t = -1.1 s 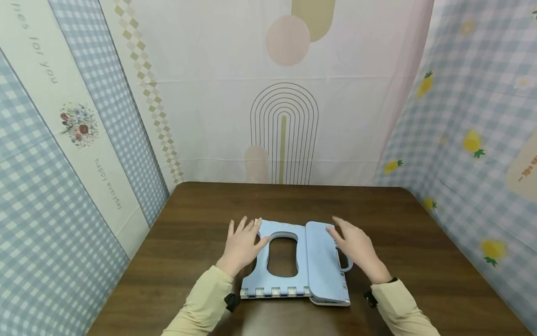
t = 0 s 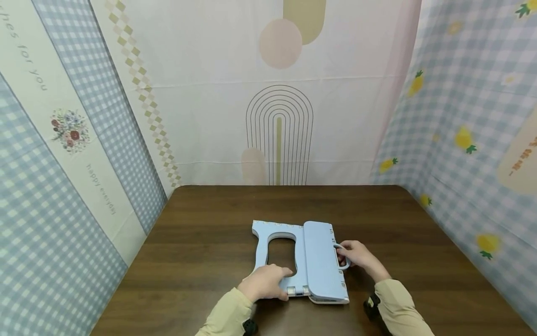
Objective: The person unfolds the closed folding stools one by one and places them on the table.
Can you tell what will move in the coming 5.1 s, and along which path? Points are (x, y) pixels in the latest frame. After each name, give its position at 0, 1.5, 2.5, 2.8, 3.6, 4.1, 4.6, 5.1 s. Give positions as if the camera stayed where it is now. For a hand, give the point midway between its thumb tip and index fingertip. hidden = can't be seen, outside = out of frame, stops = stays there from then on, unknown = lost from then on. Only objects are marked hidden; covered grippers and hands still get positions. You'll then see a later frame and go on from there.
light blue folding stool: (302, 261) (293, 234) (297, 235) (301, 232) (299, 232) (292, 241) (298, 236) (303, 240)
left hand: (292, 286) (290, 271) (300, 273) (304, 269) (304, 270) (294, 278) (294, 272) (294, 277)
right hand: (339, 252) (317, 189) (314, 190) (323, 217) (302, 260) (298, 269) (313, 265) (323, 271)

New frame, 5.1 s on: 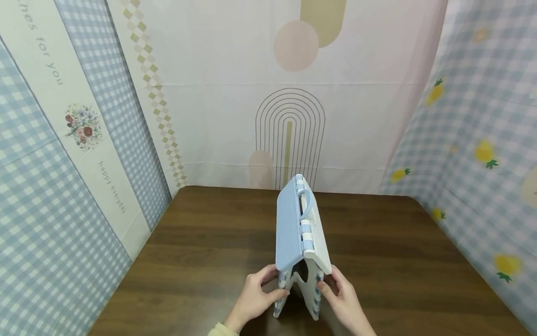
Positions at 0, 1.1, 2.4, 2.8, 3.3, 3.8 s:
light blue folding stool: (300, 243) (295, 244) (307, 250) (297, 260) (288, 254) (294, 248)
left hand: (290, 278) (276, 275) (302, 204) (298, 217) (289, 215) unknown
right hand: (318, 273) (320, 269) (319, 208) (309, 219) (300, 217) (306, 214)

